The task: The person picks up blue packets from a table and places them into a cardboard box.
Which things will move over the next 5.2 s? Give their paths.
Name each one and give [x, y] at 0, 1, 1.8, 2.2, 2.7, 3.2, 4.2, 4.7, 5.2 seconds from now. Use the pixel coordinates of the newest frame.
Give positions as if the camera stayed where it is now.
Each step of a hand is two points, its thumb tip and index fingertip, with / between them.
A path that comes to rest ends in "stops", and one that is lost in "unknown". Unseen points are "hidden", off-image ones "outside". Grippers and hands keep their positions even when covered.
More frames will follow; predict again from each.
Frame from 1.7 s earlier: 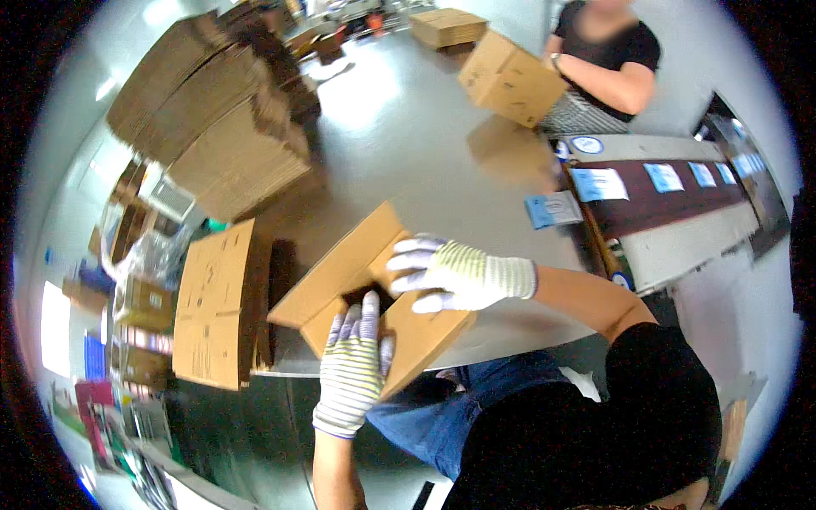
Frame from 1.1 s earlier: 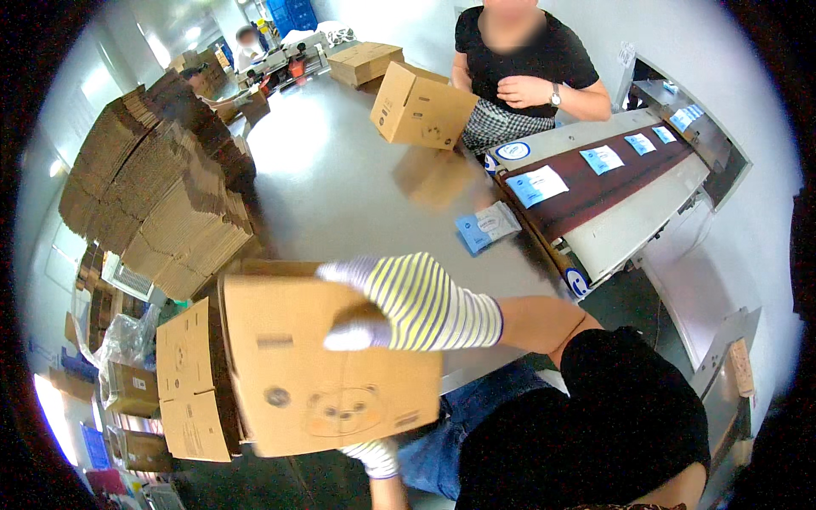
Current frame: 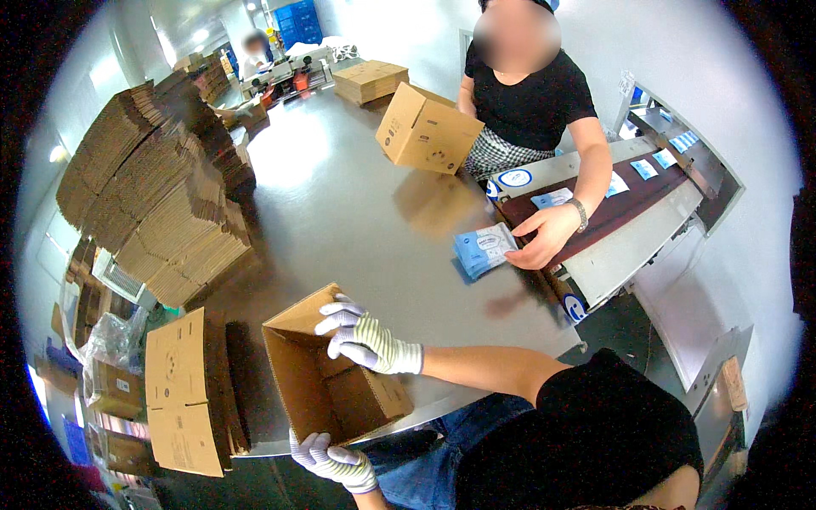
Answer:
open brown cardboard box: [334, 370] [331, 370] [326, 368] [323, 370] [319, 367] [318, 368] [317, 368] [317, 368] [320, 374]

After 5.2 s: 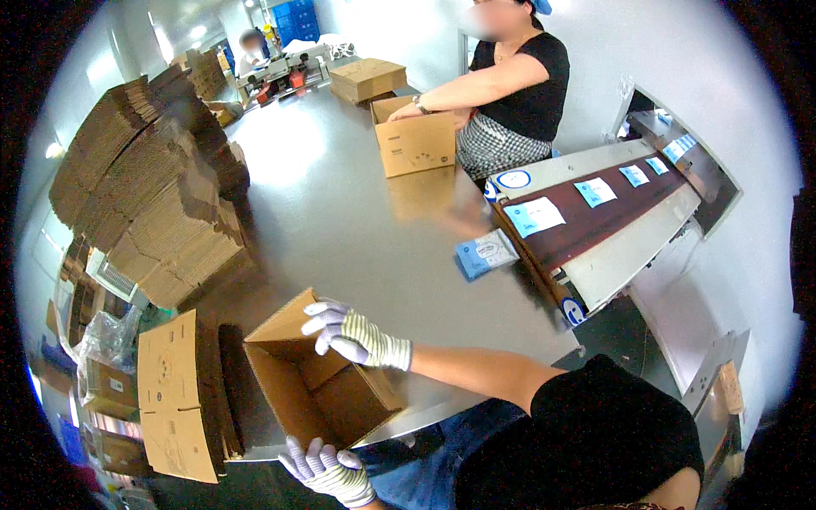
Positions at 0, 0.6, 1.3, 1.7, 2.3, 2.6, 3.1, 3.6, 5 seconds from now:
open brown cardboard box: [321, 374] [281, 380] [274, 359] [272, 337] [282, 334] [299, 336] [287, 337] stops
stack of blue packets: [486, 254] [486, 254] [486, 254] [471, 208] [301, 333] [323, 389] [348, 373] stops
stack of blue packets: hidden hidden hidden hidden hidden [482, 194] [482, 194] [482, 194] [458, 249]
left hand: [338, 450]/[330, 450] [297, 450]/[309, 454] [288, 439]/[298, 442] [286, 423]/[294, 427] [361, 400]/[332, 416] [385, 416]/[370, 423] [379, 415]/[356, 423] [363, 404]/[342, 418] [356, 402]/[334, 421]
right hand: [329, 342]/[327, 350] [377, 363]/[367, 350] [456, 175]/[449, 166] [472, 217]/[473, 198] [341, 356]/[311, 343] [338, 388]/[304, 367] [399, 441]/[361, 415] [432, 246]/[417, 211] [470, 259]/[467, 236]

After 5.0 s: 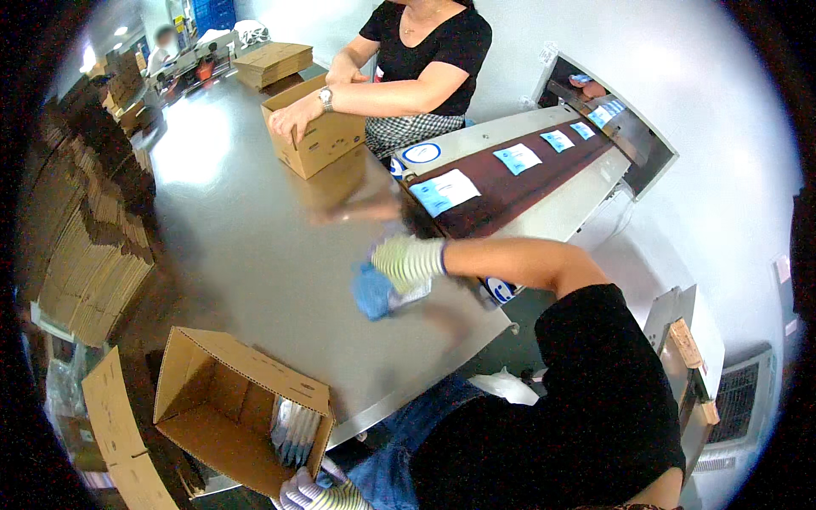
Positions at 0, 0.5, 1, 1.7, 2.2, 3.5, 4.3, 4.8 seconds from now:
open brown cardboard box: [242, 408] [255, 406] [261, 405] [291, 397] [285, 394] [278, 403] [270, 390] [293, 359]
stack of blue packets: [388, 288] [288, 311] [270, 391] [294, 391] stops
stack of blue packets: hidden hidden [442, 200] [442, 200] [442, 200] [438, 297] [237, 376] [269, 367]
left hand: [320, 454]/[306, 474] [355, 451]/[338, 466] [397, 461]/[380, 475] [391, 457]/[377, 471] [377, 460]/[363, 471] [384, 459]/[367, 474] [389, 442]/[373, 453] [383, 442]/[366, 453]
right hand: [400, 295]/[393, 273] [324, 383]/[268, 330] [384, 452]/[354, 435] [469, 182]/[448, 165] [452, 163]/[447, 155] [445, 303]/[424, 301] [236, 364]/[209, 351] [294, 367]/[277, 349]

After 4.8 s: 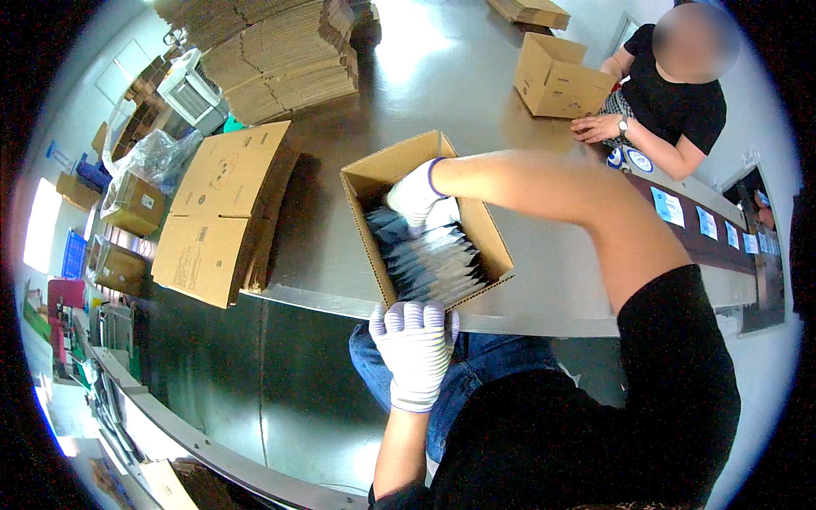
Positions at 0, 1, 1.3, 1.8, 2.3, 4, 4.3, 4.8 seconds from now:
open brown cardboard box: [426, 227] outside outside outside outside outside hidden hidden
brown cardboard box: [219, 212] [219, 212] [212, 206] [212, 210] [208, 212] [416, 265] [383, 291] [405, 269]
left hand: [450, 314]/[438, 309] [317, 322]/[292, 297] [238, 288]/[198, 271] [227, 297]/[211, 275] [228, 290]/[213, 271] [398, 319]/[406, 280] [350, 305]/[343, 289] [390, 340]/[398, 320]
right hand: [418, 235]/[412, 218] [405, 183]/[398, 144] [447, 264]/[444, 237] [446, 279]/[443, 254] [447, 282]/[444, 257] [476, 345]/[434, 270] [484, 295]/[489, 215] [437, 295]/[453, 246]

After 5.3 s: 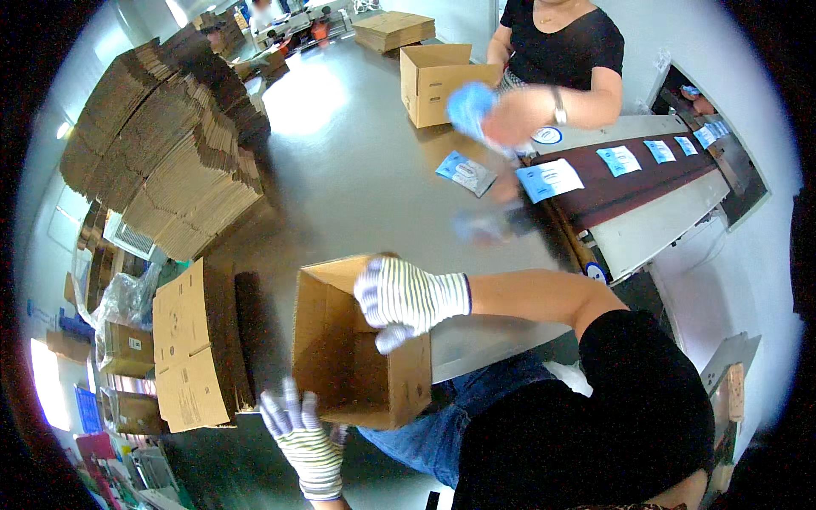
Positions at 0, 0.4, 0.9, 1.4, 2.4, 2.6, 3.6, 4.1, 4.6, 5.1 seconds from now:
brown cardboard box: [361, 342] [347, 326] [343, 327] [339, 332] [336, 335] stops
left hand: [341, 422]/[311, 395] [380, 404]/[361, 409] [364, 407]/[359, 412] [354, 414]/[353, 417] [353, 415]/[353, 421] [353, 416]/[353, 422] [352, 414]/[352, 421] [345, 417]/[351, 425] stops
right hand: [379, 348]/[381, 318] [348, 279]/[330, 255] [400, 310]/[384, 302] [395, 313]/[385, 306] [393, 313]/[384, 308] [393, 313]/[384, 306] [395, 313]/[385, 304] [406, 315]/[398, 306] [487, 192]/[488, 185] [519, 178]/[505, 166]

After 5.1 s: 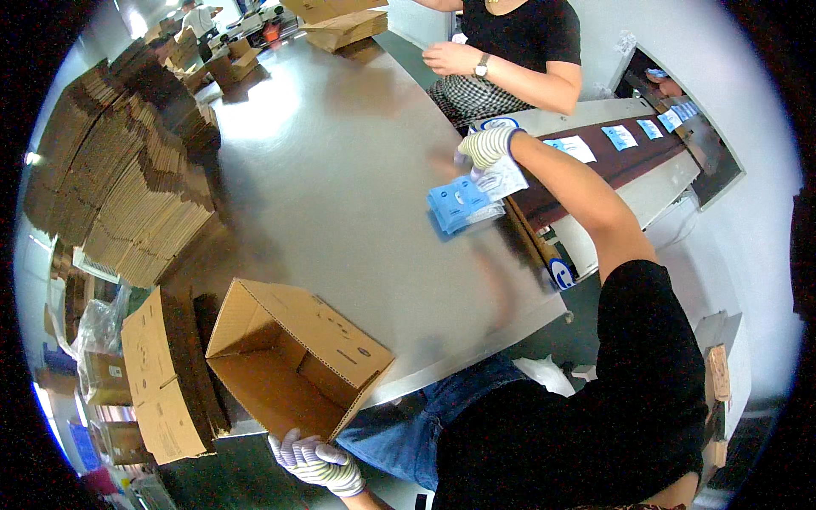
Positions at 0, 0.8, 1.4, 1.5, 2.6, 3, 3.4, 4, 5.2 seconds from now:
brown cardboard box: [293, 362] [310, 351] [334, 349] [335, 346] [301, 357] [305, 361] [302, 360] [308, 347] [314, 354]
stack of blue packets: [464, 208] [433, 266] [359, 368] [349, 377] stops
stack of blue packets: hidden hidden [460, 218] [460, 218] [460, 218] [460, 218] [466, 215] [351, 289] [317, 350]
left hand: [315, 443]/[319, 445] [366, 431]/[357, 435] [429, 424]/[413, 439] [434, 427]/[410, 436] [371, 427]/[361, 434] [376, 430]/[368, 437] [379, 426]/[365, 436] [396, 415]/[379, 425] [388, 430]/[374, 436]
right hand: [475, 175]/[460, 162] [432, 299]/[404, 262] [416, 398]/[386, 387] [414, 426]/[387, 413] [415, 222]/[412, 191] [464, 176]/[456, 153] [480, 211]/[470, 200] [391, 342]/[339, 298] [496, 167]/[495, 153]

